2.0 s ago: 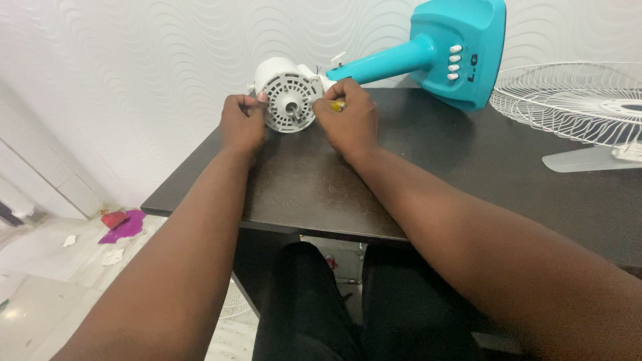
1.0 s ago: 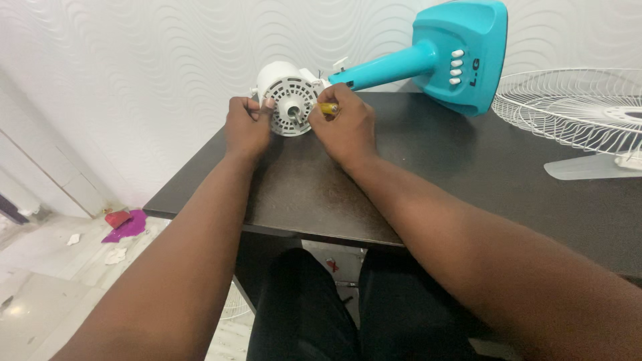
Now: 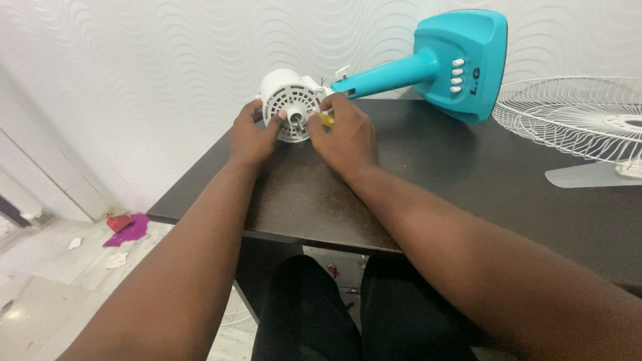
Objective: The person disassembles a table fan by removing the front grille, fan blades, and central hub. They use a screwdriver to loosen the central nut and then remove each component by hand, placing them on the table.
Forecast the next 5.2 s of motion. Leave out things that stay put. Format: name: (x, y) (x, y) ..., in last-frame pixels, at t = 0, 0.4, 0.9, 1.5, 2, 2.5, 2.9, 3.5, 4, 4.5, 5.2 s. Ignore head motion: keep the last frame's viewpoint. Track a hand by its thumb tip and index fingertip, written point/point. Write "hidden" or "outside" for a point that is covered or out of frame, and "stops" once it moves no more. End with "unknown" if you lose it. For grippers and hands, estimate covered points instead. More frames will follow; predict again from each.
right hand: (314, 117)/(325, 111) (313, 114)/(327, 124) (316, 121)/(322, 118) (315, 118)/(329, 123) (315, 116)/(330, 122) (314, 123)/(325, 122) (314, 123)/(322, 115) (321, 115)/(327, 108) (317, 117)/(325, 103) stops

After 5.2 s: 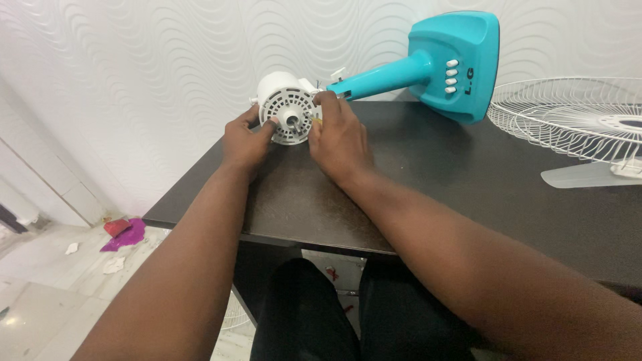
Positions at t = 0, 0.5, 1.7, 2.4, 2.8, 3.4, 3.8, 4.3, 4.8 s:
yellow-handled screwdriver: (316, 122) (316, 121) (317, 126) (321, 127) (325, 124) (319, 122) (319, 123) (320, 125) (314, 136)

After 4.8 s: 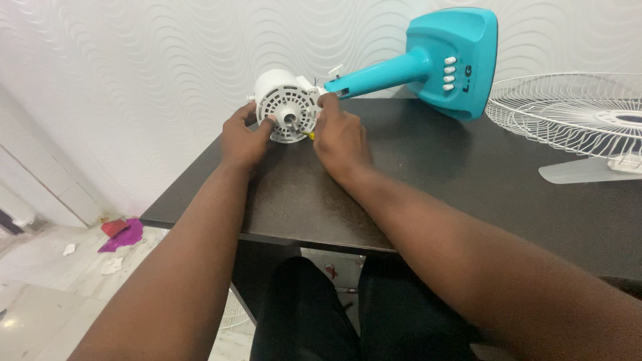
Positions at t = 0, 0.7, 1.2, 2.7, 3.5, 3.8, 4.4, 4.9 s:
yellow-handled screwdriver: (311, 135) (328, 107) hidden (322, 123) (323, 119) (322, 119) (316, 116) (312, 116)
left hand: (271, 121)/(254, 107) (270, 121)/(250, 95) (296, 139)/(301, 112) (292, 137)/(288, 102) (294, 144)/(300, 111) stops
right hand: (319, 115)/(323, 105) (339, 93)/(337, 113) (320, 118)/(330, 136) (314, 127)/(327, 131) (316, 118)/(328, 124) (315, 119)/(328, 123) (315, 120)/(321, 112) (313, 121)/(319, 104)

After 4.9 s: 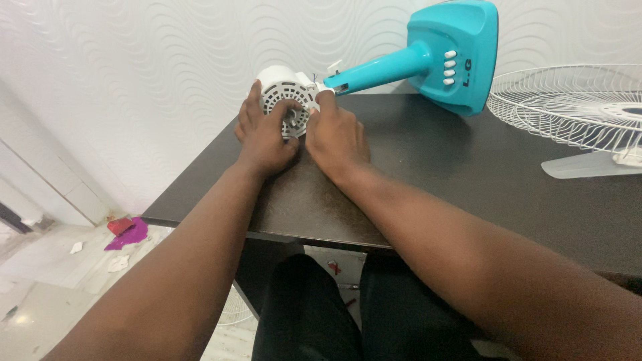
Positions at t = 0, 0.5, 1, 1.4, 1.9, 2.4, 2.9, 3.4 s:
left hand: (296, 141)/(299, 108) (298, 137)/(301, 106) (293, 139)/(290, 101) (292, 140)/(297, 109) (294, 140)/(298, 110) (294, 137)/(297, 108) (301, 129)/(296, 110) (305, 124)/(297, 108)
right hand: (311, 118)/(318, 101) (308, 122)/(317, 98) (314, 124)/(322, 117) (312, 122)/(320, 121) (311, 125)/(313, 115) (310, 119)/(315, 106) (305, 124)/(309, 105) (307, 118)/(310, 94)

